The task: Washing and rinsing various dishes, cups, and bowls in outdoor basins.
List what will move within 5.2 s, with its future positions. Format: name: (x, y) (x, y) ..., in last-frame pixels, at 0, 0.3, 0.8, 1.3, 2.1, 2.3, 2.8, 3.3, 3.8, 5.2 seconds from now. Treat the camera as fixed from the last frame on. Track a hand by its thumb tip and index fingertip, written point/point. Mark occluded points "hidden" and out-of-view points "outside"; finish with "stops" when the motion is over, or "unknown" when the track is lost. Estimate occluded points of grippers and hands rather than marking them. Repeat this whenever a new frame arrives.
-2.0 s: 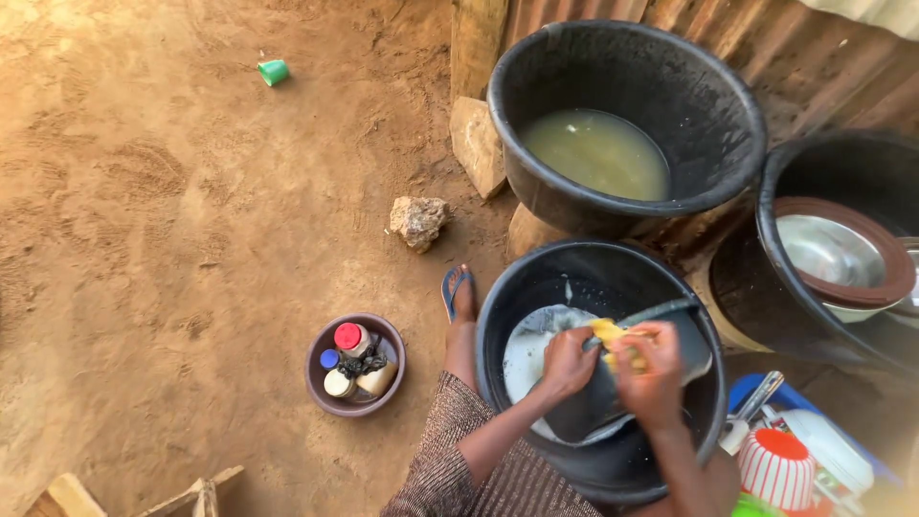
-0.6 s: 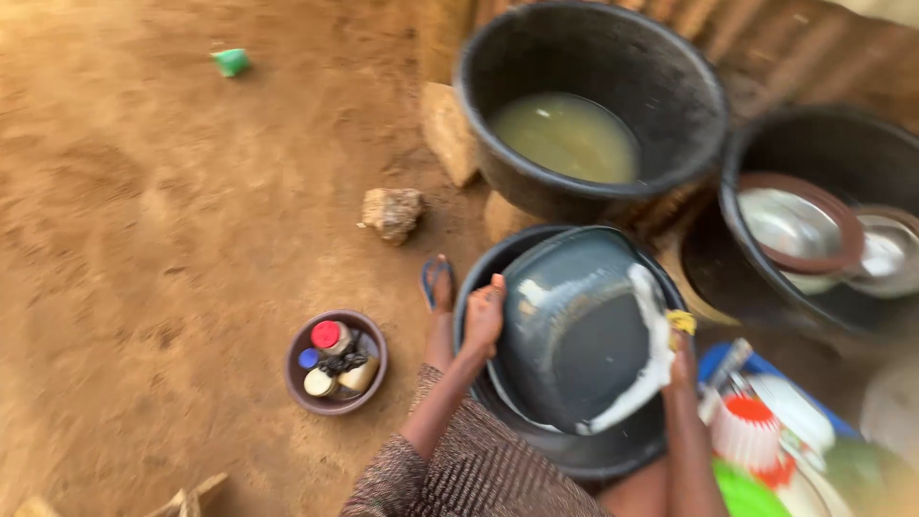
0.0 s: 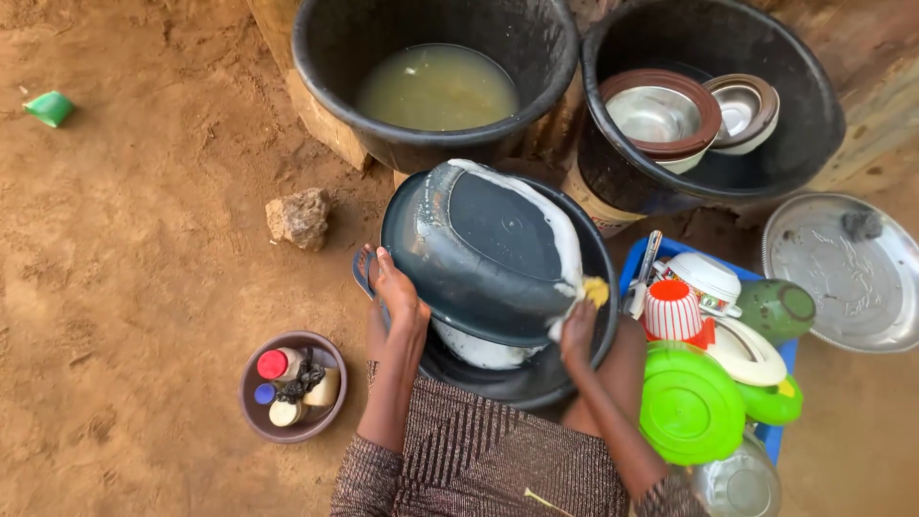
dark teal plastic basin: (481, 256) (490, 255) (493, 274) (495, 243) (525, 239) (522, 195) (690, 109) (867, 82) (806, 79) (676, 130)
yellow sponge: (595, 292) (523, 323) (532, 197) (520, 308) (530, 335) stops
large cream bowl with brown rim and steel lining: (658, 116) (658, 116) (658, 116) (658, 116) (658, 116) (658, 116) (648, 126) (641, 133) (673, 123) (743, 103)
left hand: (379, 249)/(379, 244) (418, 260)/(446, 256) (447, 252)/(455, 264) (451, 260)/(459, 272) (495, 260)/(488, 267) (474, 197)/(469, 202) (550, 45)/(583, 44) (657, 183)/(652, 155) (689, 121)/(678, 96) (760, 80)/(740, 77)
right hand: (576, 305)/(581, 297) (511, 335)/(531, 306) (531, 198)/(527, 190) (531, 305)/(528, 293) (538, 309)/(550, 267) (543, 320)/(593, 254) (836, 188)/(862, 146) outside (873, 123)/(897, 105) (730, 179)/(788, 144)

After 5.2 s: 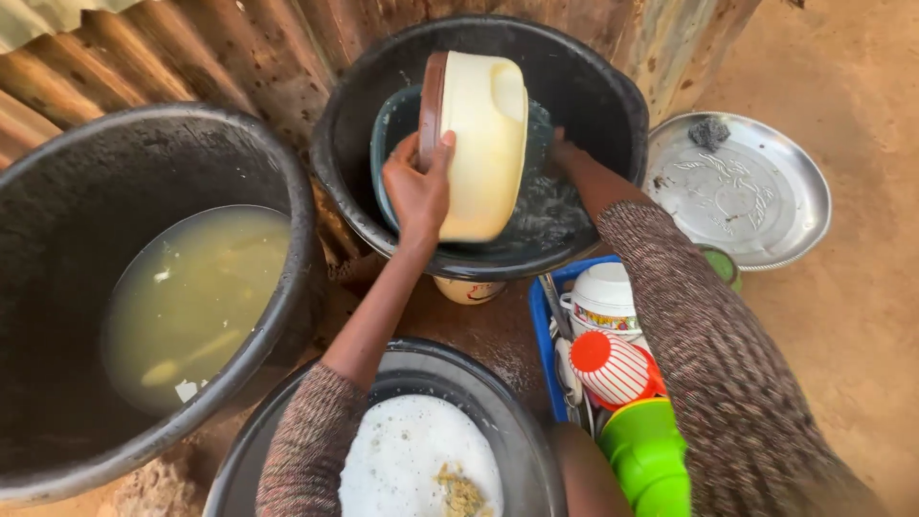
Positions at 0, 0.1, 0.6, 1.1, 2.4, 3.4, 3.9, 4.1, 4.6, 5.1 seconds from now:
dark teal plastic basin: (462, 169) (460, 185) (474, 210) (508, 146) (452, 128) (508, 106) (500, 95) (497, 89) (486, 73) (549, 57)
large cream bowl with brown rim and steel lining: (474, 146) (482, 158) (470, 159) (462, 186) (451, 198) (470, 199) (472, 189) (472, 195) (463, 207) (471, 198)
left hand: (455, 140)/(444, 138) (463, 144)/(446, 142) (398, 170)/(382, 157) (410, 216)/(404, 213) (391, 170)/(375, 142) (416, 196)/(384, 174) (416, 206)/(385, 176) (432, 177)/(432, 143) (480, 218)/(484, 189) (498, 239)/(511, 233)
right hand: (534, 185)/(559, 128) (540, 191)/(560, 134) (546, 179)/(572, 138) (517, 99)/(511, 61) (443, 99)/(432, 38) (544, 59)/(521, 31) unknown

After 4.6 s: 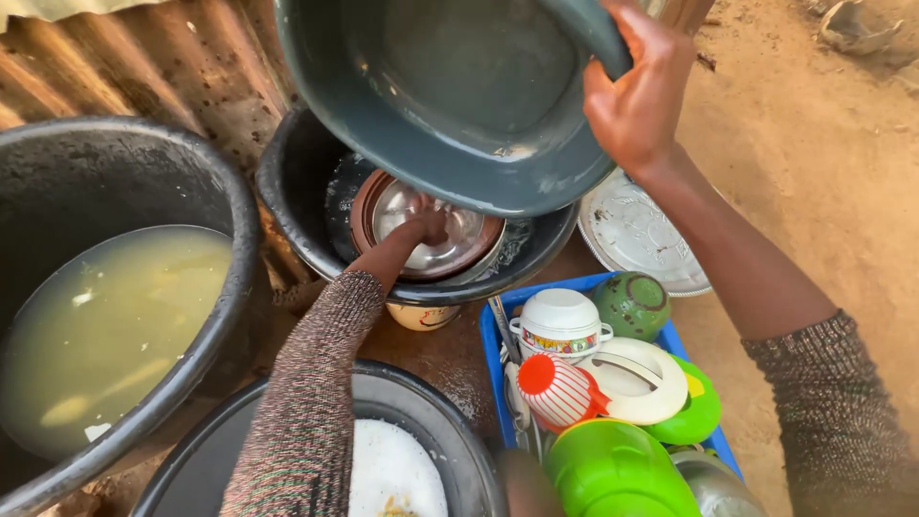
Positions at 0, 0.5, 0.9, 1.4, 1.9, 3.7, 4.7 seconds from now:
dark teal plastic basin: (452, 93) (518, 81) (617, 175) (722, 329) (648, 391) outside outside
large cream bowl with brown rim and steel lining: (428, 223) (436, 214) (433, 218) (405, 211) (408, 216) (415, 224) (395, 227)
round embossed metal tray: (643, 233) (643, 233) (643, 233) (643, 233) (643, 233) (643, 233) (701, 221)
left hand: (444, 234)/(448, 205) (464, 255)/(476, 249) (436, 263)/(424, 267) (422, 257)/(400, 269) (415, 258)/(393, 270) (435, 278)/(412, 283) (420, 315)/(413, 296)
right hand: (609, 59)/(591, 11) (655, 108)/(656, 66) (786, 248)/(814, 276) (815, 440)/(851, 451) (651, 458)/(653, 458) (569, 237)/(573, 235) (621, 254)/(621, 261)

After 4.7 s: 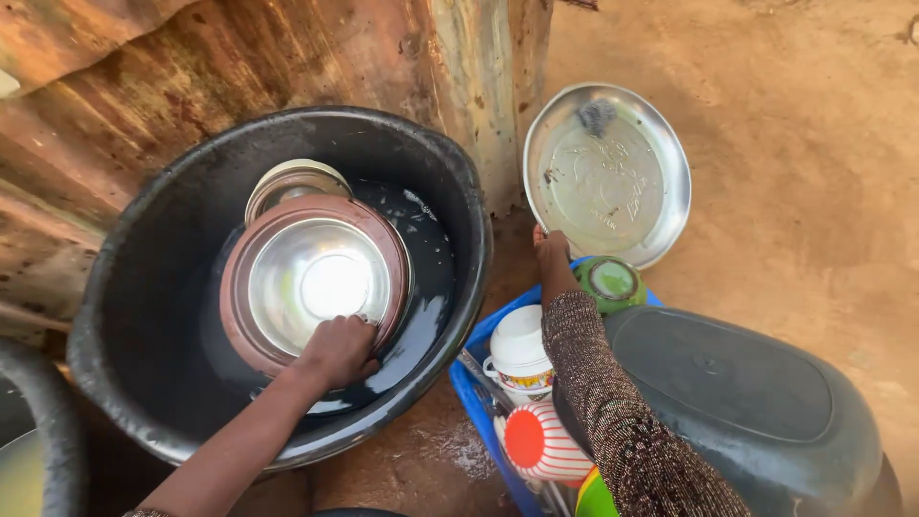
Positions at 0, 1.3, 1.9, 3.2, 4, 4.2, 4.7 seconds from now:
large cream bowl with brown rim and steel lining: (316, 284) (301, 307) (344, 271) stops
round embossed metal tray: (606, 177) (906, 215) hidden hidden hidden hidden hidden
left hand: (375, 367)/(361, 350) (359, 366)/(343, 373) outside unknown
right hand: (576, 223)/(580, 228) (893, 154)/outside outside outside outside outside outside

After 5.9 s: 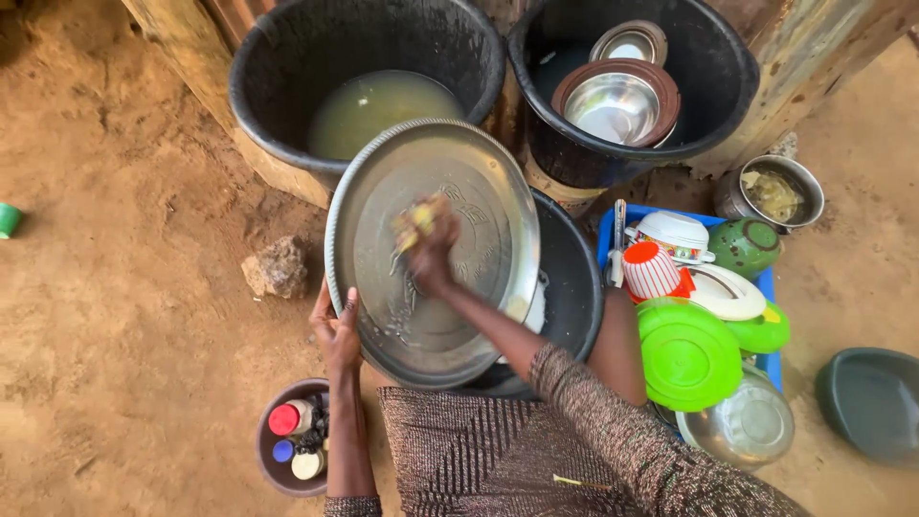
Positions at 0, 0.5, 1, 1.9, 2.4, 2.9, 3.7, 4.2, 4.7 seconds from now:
yellow sponge: (418, 223) (475, 307) (346, 262) (527, 209) (423, 120) (368, 197) (404, 155) (521, 115) (495, 113)
round embossed metal tray: (432, 253) (434, 241) (433, 234) (429, 228) (437, 239) (451, 253) (449, 237) (464, 228) (465, 228)
left hand: (352, 289)/(334, 266) (352, 276)/(338, 256) (345, 275)/(339, 254) (355, 285)/(331, 262) (357, 287)/(336, 261) (363, 283)/(344, 254) (376, 203)/(376, 176) (367, 255)/(364, 245) (373, 219)/(371, 194)
right hand: (403, 240)/(402, 217) (453, 305)/(484, 286) (349, 277)/(352, 243) (526, 218)/(524, 200) (435, 129)/(410, 100) (371, 189)/(352, 186) (420, 141)/(403, 131) (531, 120)/(524, 102) (508, 121)/(498, 90)

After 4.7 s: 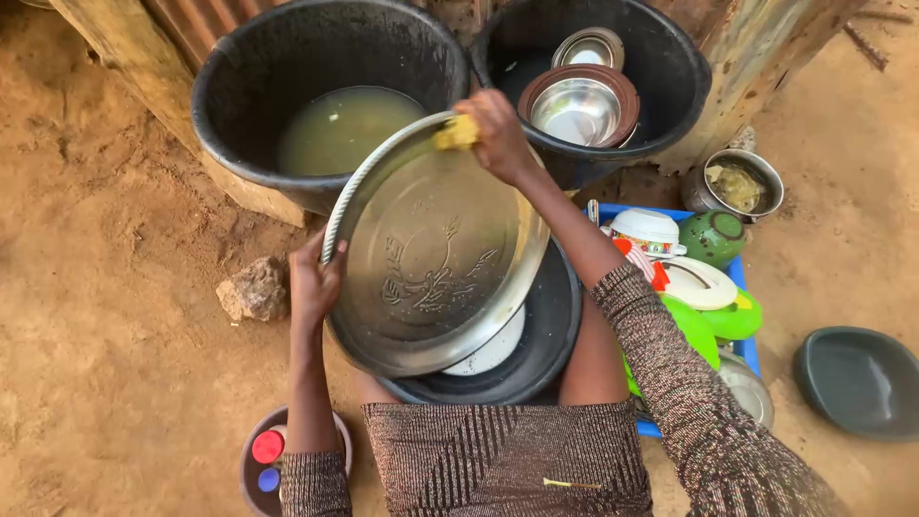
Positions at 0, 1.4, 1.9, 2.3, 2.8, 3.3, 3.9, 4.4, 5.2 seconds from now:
yellow sponge: (457, 134) (577, 257) (520, 289) (498, 301) (500, 343) (469, 179) (496, 115) (424, 184) (459, 189)
round embossed metal tray: (437, 244) (502, 248) (477, 220) (467, 217) (455, 238) (446, 244) (453, 249) (464, 259) (472, 261)
left hand: (345, 241)/(342, 216) (411, 271)/(421, 265) (326, 279)/(350, 279) (376, 246)/(382, 262) (396, 209)/(399, 194) (403, 193)/(400, 187) (394, 199)/(387, 220) (404, 207)/(393, 215) (407, 225)/(397, 239)
right hand: (472, 139)/(458, 111) (544, 257)/(550, 242) (637, 229)/(607, 217) (492, 305)/(492, 294) (507, 356)/(492, 338) (457, 205)/(469, 171) (481, 110)/(485, 105) (419, 196)/(420, 173) (448, 191)/(453, 168)

